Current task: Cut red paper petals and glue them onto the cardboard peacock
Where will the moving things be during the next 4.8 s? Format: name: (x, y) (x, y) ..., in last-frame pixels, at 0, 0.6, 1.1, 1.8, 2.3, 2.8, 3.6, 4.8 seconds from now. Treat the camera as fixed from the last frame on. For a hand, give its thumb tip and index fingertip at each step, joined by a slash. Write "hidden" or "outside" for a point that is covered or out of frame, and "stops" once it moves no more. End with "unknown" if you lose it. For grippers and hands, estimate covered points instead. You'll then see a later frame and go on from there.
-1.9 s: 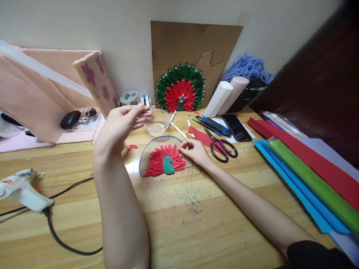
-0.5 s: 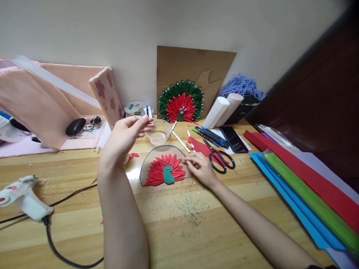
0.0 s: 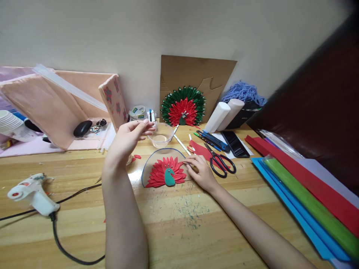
black scissors: (219, 161) (219, 161) (219, 161) (217, 159) (232, 161) (232, 179) (224, 187) (220, 162)
red paper sheet with cutouts: (201, 151) (201, 151) (201, 151) (201, 151) (213, 164) (203, 172) (200, 172) (212, 158)
small red paper petal: hidden hidden (193, 163) (215, 169) (217, 172) (211, 162) (207, 164) (194, 153)
left hand: (152, 120)/(154, 124) (153, 120)/(157, 124) (194, 158)/(191, 155) (221, 172)/(215, 171) (222, 167)/(217, 171) (216, 162)/(211, 165) (210, 161)/(202, 167) (199, 150)/(194, 156)
right hand: (188, 166)/(182, 163) (184, 163)/(182, 163) (197, 162)/(198, 163) (221, 163)/(223, 160) (226, 165)/(224, 164) (248, 170)/(220, 180) (236, 181)/(214, 191) (217, 166)/(220, 166)

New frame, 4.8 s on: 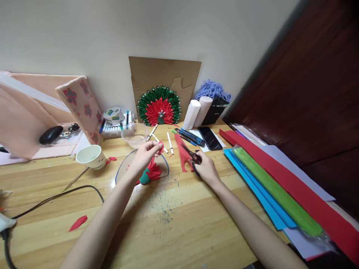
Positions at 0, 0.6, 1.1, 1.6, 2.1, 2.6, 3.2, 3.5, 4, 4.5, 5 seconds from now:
black scissors: (192, 156) (201, 156) stops
small red paper petal: (162, 149) (182, 165) (187, 167) (185, 167) (186, 167) (186, 167) stops
left hand: (165, 145)/(163, 151) (186, 165)/(182, 169) (186, 169)/(185, 166) (184, 169)/(185, 167) (185, 171)/(188, 166) (185, 171)/(188, 168) (184, 171)/(187, 170) stops
right hand: (190, 160)/(194, 160) (202, 158)/(202, 154) (188, 166)/(189, 166) (188, 167)/(187, 167) (187, 168)/(188, 167) (187, 170)/(187, 167) (188, 171)/(187, 168) stops

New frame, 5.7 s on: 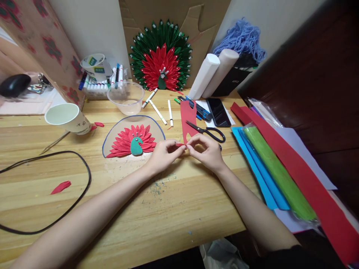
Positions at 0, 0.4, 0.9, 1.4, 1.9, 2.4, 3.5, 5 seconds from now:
left hand: (187, 148)/(187, 151) (186, 146)/(186, 151) (187, 147)/(184, 154) (187, 146)/(185, 152) (186, 146)/(185, 152) (186, 149)/(187, 143) (185, 150)/(187, 148) (182, 150)/(183, 152)

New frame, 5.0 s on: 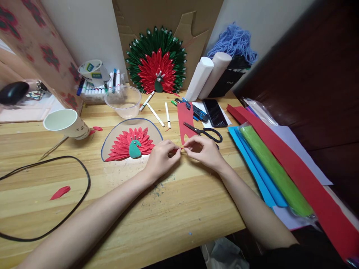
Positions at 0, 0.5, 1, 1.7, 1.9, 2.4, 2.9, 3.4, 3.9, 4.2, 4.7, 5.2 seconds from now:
small red paper petal: (182, 148) (181, 141) (181, 145) (180, 147) (180, 147) (179, 142) (178, 142) (183, 141) (187, 147) (188, 145) (174, 143) (172, 145)
left hand: (180, 151)/(181, 153) (179, 143)/(176, 146) (178, 143)/(176, 146) (179, 143)/(177, 147) (180, 144)/(178, 148) (179, 143)/(178, 147) (182, 147)/(183, 151) (183, 146)/(181, 148) (185, 150)/(184, 154) (178, 143)/(181, 150) (126, 150)/(133, 160) outside
right hand: (185, 149)/(185, 148) (189, 145)/(189, 147) (186, 148)/(187, 151) (185, 150)/(184, 152) (184, 150)/(183, 153) (186, 149)/(186, 150) (186, 148)/(186, 150) (184, 150)/(184, 150) (190, 141)/(191, 142) (190, 139)/(192, 141) (174, 139)/(177, 141) (132, 151)/(130, 149)

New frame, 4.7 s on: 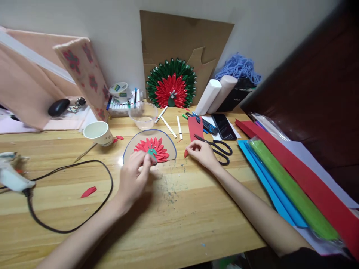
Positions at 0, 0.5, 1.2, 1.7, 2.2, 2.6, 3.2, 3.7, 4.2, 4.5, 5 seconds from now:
white hot glue gun: (11, 173) outside outside (197, 145) (189, 140) (186, 136) (171, 156) (187, 154) (184, 153) (204, 150) (223, 146)
semicircular cardboard peacock with red petals: (150, 148) (150, 148) (150, 148) (148, 149) (149, 150) (148, 150) (144, 154) (145, 153) (145, 153) stops
left hand: (149, 156)/(153, 166) (43, 187)/(28, 190) (41, 207)/(37, 202) (156, 156)/(153, 155) (161, 145)/(160, 146) (156, 152)/(148, 146) (126, 153)/(119, 146) (157, 155)/(154, 154) (155, 154)/(152, 157) (170, 155)/(166, 155) (185, 151)/(183, 150)
right hand: (186, 149)/(189, 151) (151, 158)/(149, 156) (5, 204)/(23, 181) (195, 153)/(191, 153) (189, 153)/(187, 160) (187, 149)/(181, 149) (176, 163)/(169, 161) (188, 164)/(181, 161) (185, 164)/(179, 166) (202, 161)/(196, 162) (213, 158)/(207, 159)

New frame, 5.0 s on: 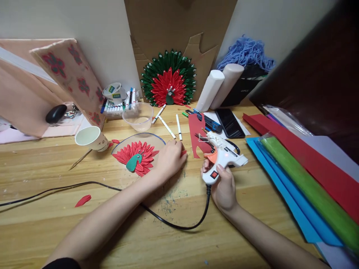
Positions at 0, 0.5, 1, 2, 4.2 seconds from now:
small red paper petal: (184, 152) (183, 151) (154, 154) (102, 159) (4, 199)
white hot glue gun: (222, 155) (222, 156) (215, 158) (149, 171) outside
left hand: (184, 153)/(182, 152) (182, 153)/(184, 152) (155, 147)/(156, 148) (95, 162)/(100, 159) outside
right hand: (215, 163)/(208, 163) (216, 163)/(208, 164) (207, 164)/(201, 163) (137, 188)/(144, 196) unknown

